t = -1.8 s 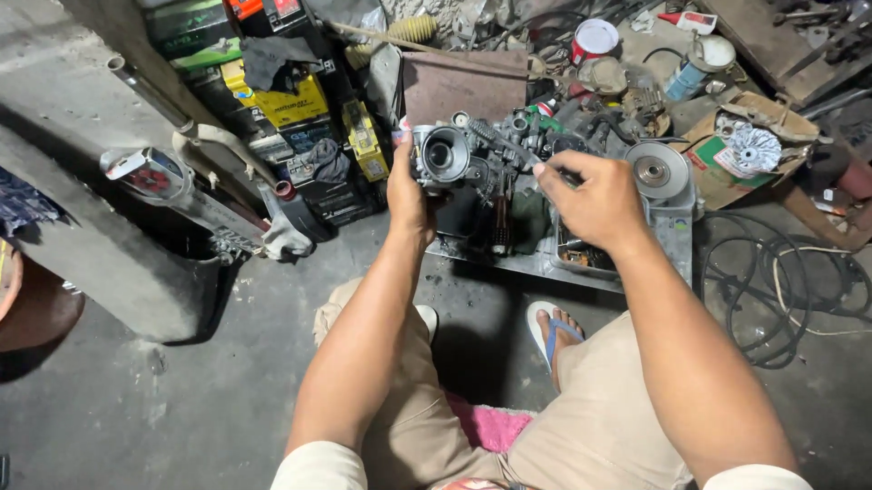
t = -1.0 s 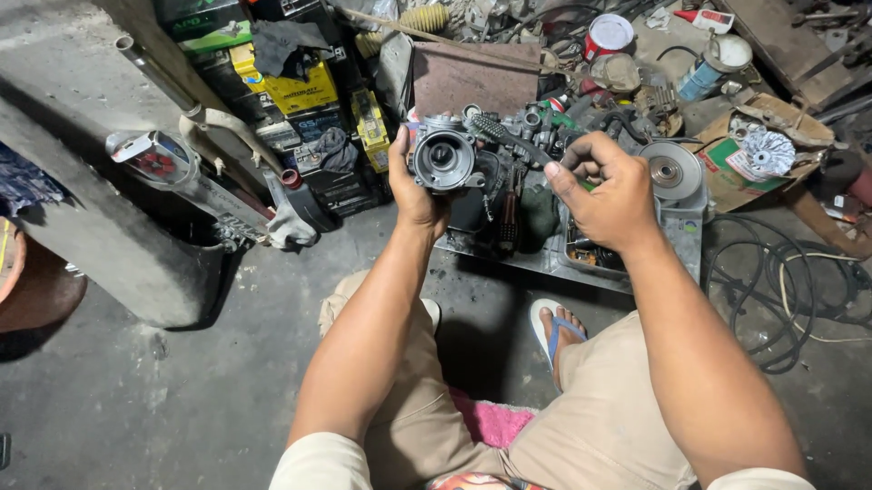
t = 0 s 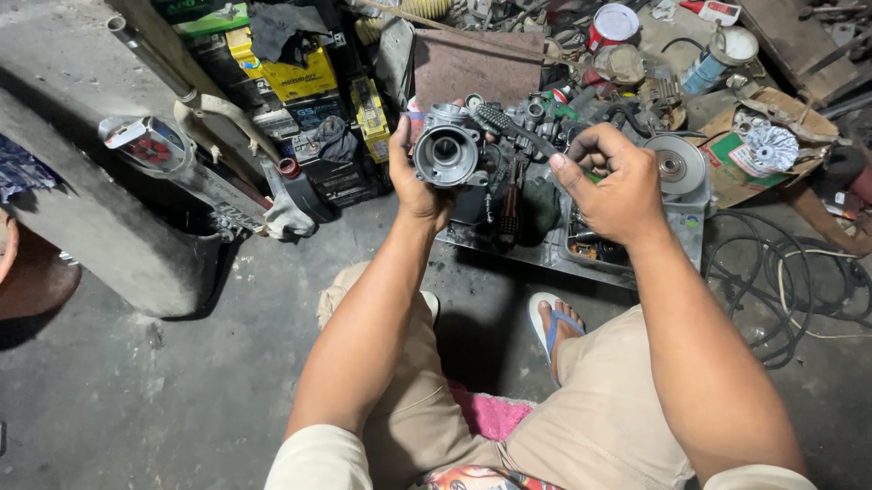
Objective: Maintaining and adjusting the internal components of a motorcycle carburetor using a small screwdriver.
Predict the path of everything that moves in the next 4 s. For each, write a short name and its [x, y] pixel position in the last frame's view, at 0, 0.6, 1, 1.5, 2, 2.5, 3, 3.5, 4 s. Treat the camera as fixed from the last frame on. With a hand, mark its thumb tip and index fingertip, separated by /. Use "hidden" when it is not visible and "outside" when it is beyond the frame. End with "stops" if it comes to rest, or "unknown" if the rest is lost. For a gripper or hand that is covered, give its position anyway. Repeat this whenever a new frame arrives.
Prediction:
silver carburetor body: [447, 150] [441, 147] [434, 125] [441, 129] [483, 164] stops
dark toothbrush with green handle: [540, 144] [537, 147] [531, 154] [538, 137] [540, 133] [565, 146] [563, 164] stops
left hand: [408, 115]/[458, 95] [401, 117]/[455, 111] [391, 119]/[437, 117] [403, 112]/[443, 126] [468, 131]/[485, 154] [464, 134]/[478, 160] [472, 128]/[497, 152] [467, 126]/[481, 139] [464, 125]/[483, 142]
right hand: [556, 150]/[570, 158] [555, 152]/[569, 160] [550, 160]/[562, 168] [558, 148]/[570, 156] [541, 160]/[552, 154] [591, 151]/[586, 153] [575, 164]/[576, 157] [570, 154]/[584, 147] [574, 158]/[582, 150]

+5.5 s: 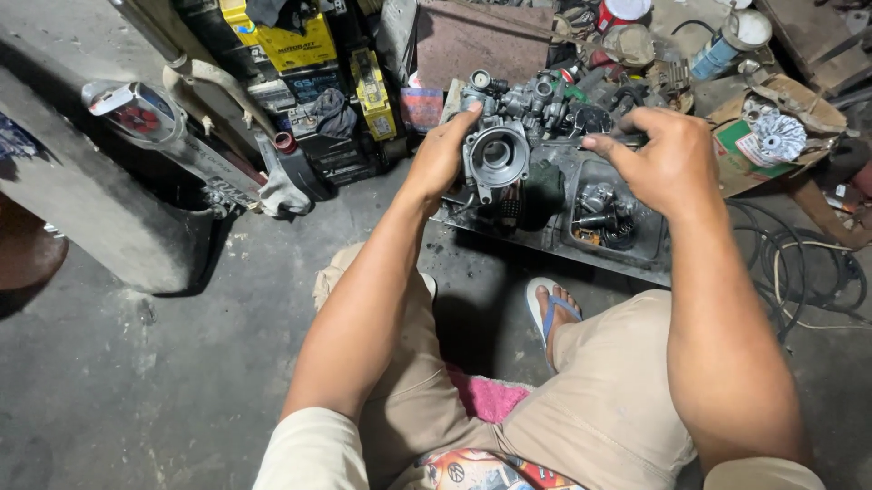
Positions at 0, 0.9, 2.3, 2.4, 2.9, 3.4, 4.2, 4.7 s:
silver carburetor body: [496, 155] [503, 159] [504, 162] [502, 159] [502, 162] [510, 173] stops
dark toothbrush with green handle: [575, 142] [580, 144] [560, 148] [571, 142] [562, 148] [557, 158] [572, 156] [576, 155]
left hand: [480, 104]/[487, 114] [489, 110]/[493, 113] [490, 113]/[495, 116] [486, 112]/[492, 115] [495, 110]/[496, 118] [506, 120]/[508, 126] [498, 122]/[500, 150] [498, 121]/[507, 134]
right hand: [584, 141]/[618, 141] [588, 143]/[624, 144] [561, 150]/[592, 145] [579, 142]/[612, 138] [571, 149]/[597, 150] [567, 154]/[594, 159] [577, 155]/[608, 174] [581, 153]/[629, 188]

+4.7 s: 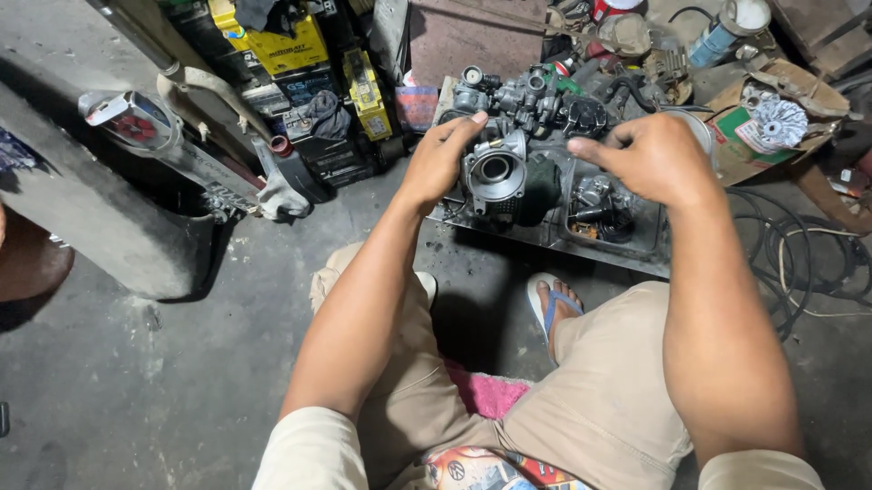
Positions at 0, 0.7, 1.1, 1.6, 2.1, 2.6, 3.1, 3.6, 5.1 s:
silver carburetor body: [495, 169] [478, 143] [480, 136] [473, 137] [464, 123] [464, 118] [465, 122] [449, 119] [477, 154]
dark toothbrush with green handle: [564, 146] [567, 130] [524, 157] [520, 150] [521, 154] [522, 148] [559, 97] [561, 94] [525, 144]
left hand: [482, 115]/[494, 128] [458, 95]/[468, 113] [468, 99]/[463, 124] [461, 96]/[459, 102] [438, 81]/[443, 101] [440, 78]/[440, 93] [446, 81]/[449, 98] [439, 86]/[455, 105] [462, 118]/[443, 137]
right hand: [569, 144]/[618, 177] [587, 144]/[599, 138] [539, 176]/[531, 166] [539, 171]/[524, 152] [535, 174]/[530, 167] [533, 154]/[530, 150] [559, 93]/[576, 119] [566, 90]/[583, 118] [525, 145]/[538, 150]

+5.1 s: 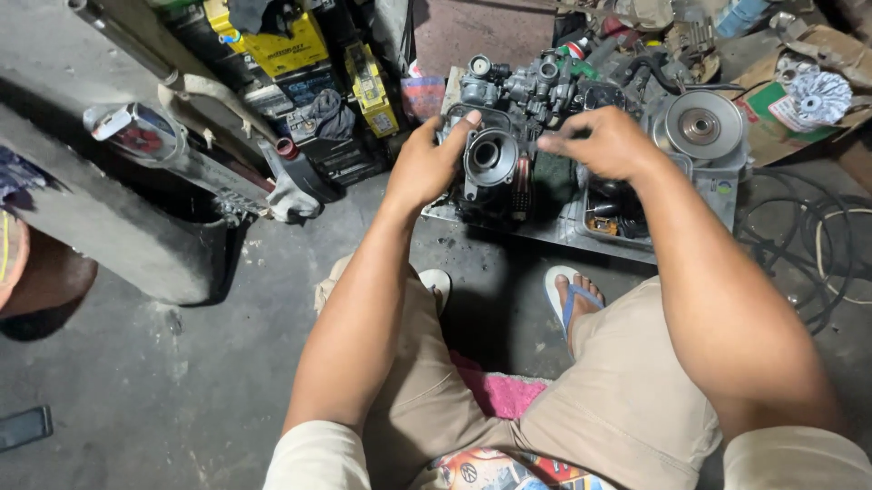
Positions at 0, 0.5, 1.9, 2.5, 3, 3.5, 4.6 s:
silver carburetor body: [489, 154] [482, 141] [463, 139] [462, 133] [478, 152] [480, 148] [486, 147]
dark toothbrush with green handle: [541, 139] [537, 137] [555, 117] [548, 113] [546, 127] [542, 134] [551, 120]
left hand: [473, 117]/[453, 136] [473, 102]/[474, 122] [446, 100]/[458, 114] [445, 94]/[472, 117] [471, 111]/[477, 101] [463, 108]/[464, 94] [481, 107]/[477, 95]
right hand: [540, 140]/[555, 144] [539, 149]/[553, 149] [569, 115]/[596, 129] [534, 114]/[575, 95] [553, 133]/[569, 153] [546, 149]/[566, 155] [562, 118]/[579, 157]

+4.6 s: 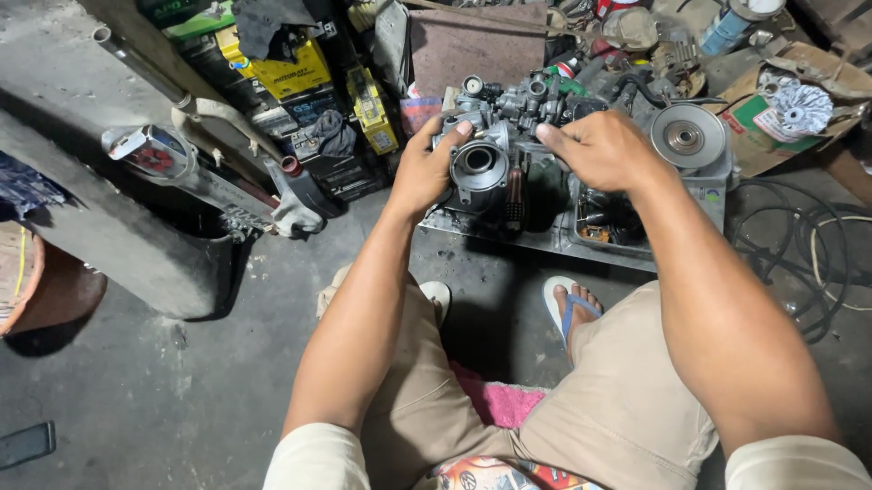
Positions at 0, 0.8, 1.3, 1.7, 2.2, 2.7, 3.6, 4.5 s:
silver carburetor body: [478, 159] [467, 149] [461, 142] [470, 148] [476, 154] [475, 158] [472, 156] [458, 141]
dark toothbrush with green handle: [540, 133] [523, 142] [540, 144] [538, 144] [547, 136] [542, 139] [520, 169] [532, 156]
left hand: [472, 122]/[469, 112] [455, 120]/[461, 128] [450, 108]/[465, 137] [454, 115]/[444, 124] [460, 121]/[448, 123] [459, 128]/[445, 141] [455, 129]/[436, 139] [442, 106]/[459, 136]
right hand: [549, 132]/[568, 168] [531, 146]/[555, 165] [551, 137]/[561, 155] [551, 161]/[565, 150] [563, 140]/[569, 140] [560, 142]/[564, 132] [529, 174]/[528, 165] [542, 157]/[544, 155]

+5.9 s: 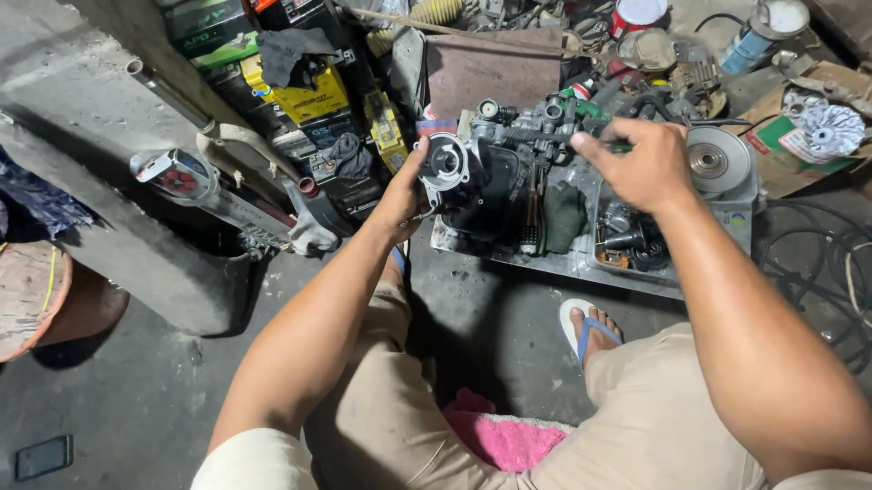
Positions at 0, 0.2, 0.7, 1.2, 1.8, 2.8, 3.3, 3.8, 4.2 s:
silver carburetor body: [447, 165] [457, 163] [473, 167] [457, 177] [464, 172] [464, 156] [464, 143] [468, 147] [489, 152]
dark toothbrush with green handle: [561, 137] [548, 155] [545, 163] [534, 164] [528, 161] [563, 146] stops
left hand: [434, 132]/[456, 145] [441, 134]/[463, 144] [458, 149]/[453, 153] [439, 166]/[430, 156] [457, 159]/[443, 149] [458, 146]/[432, 120] [456, 149]/[430, 112] [488, 184]/[460, 127] [489, 211]/[466, 98]
right hand: [574, 145]/[599, 152] [558, 151]/[589, 157] [557, 163]/[585, 162] [547, 166]/[573, 166] [533, 166]/[563, 166] [575, 145]/[607, 141] [574, 143]/[600, 149] stops

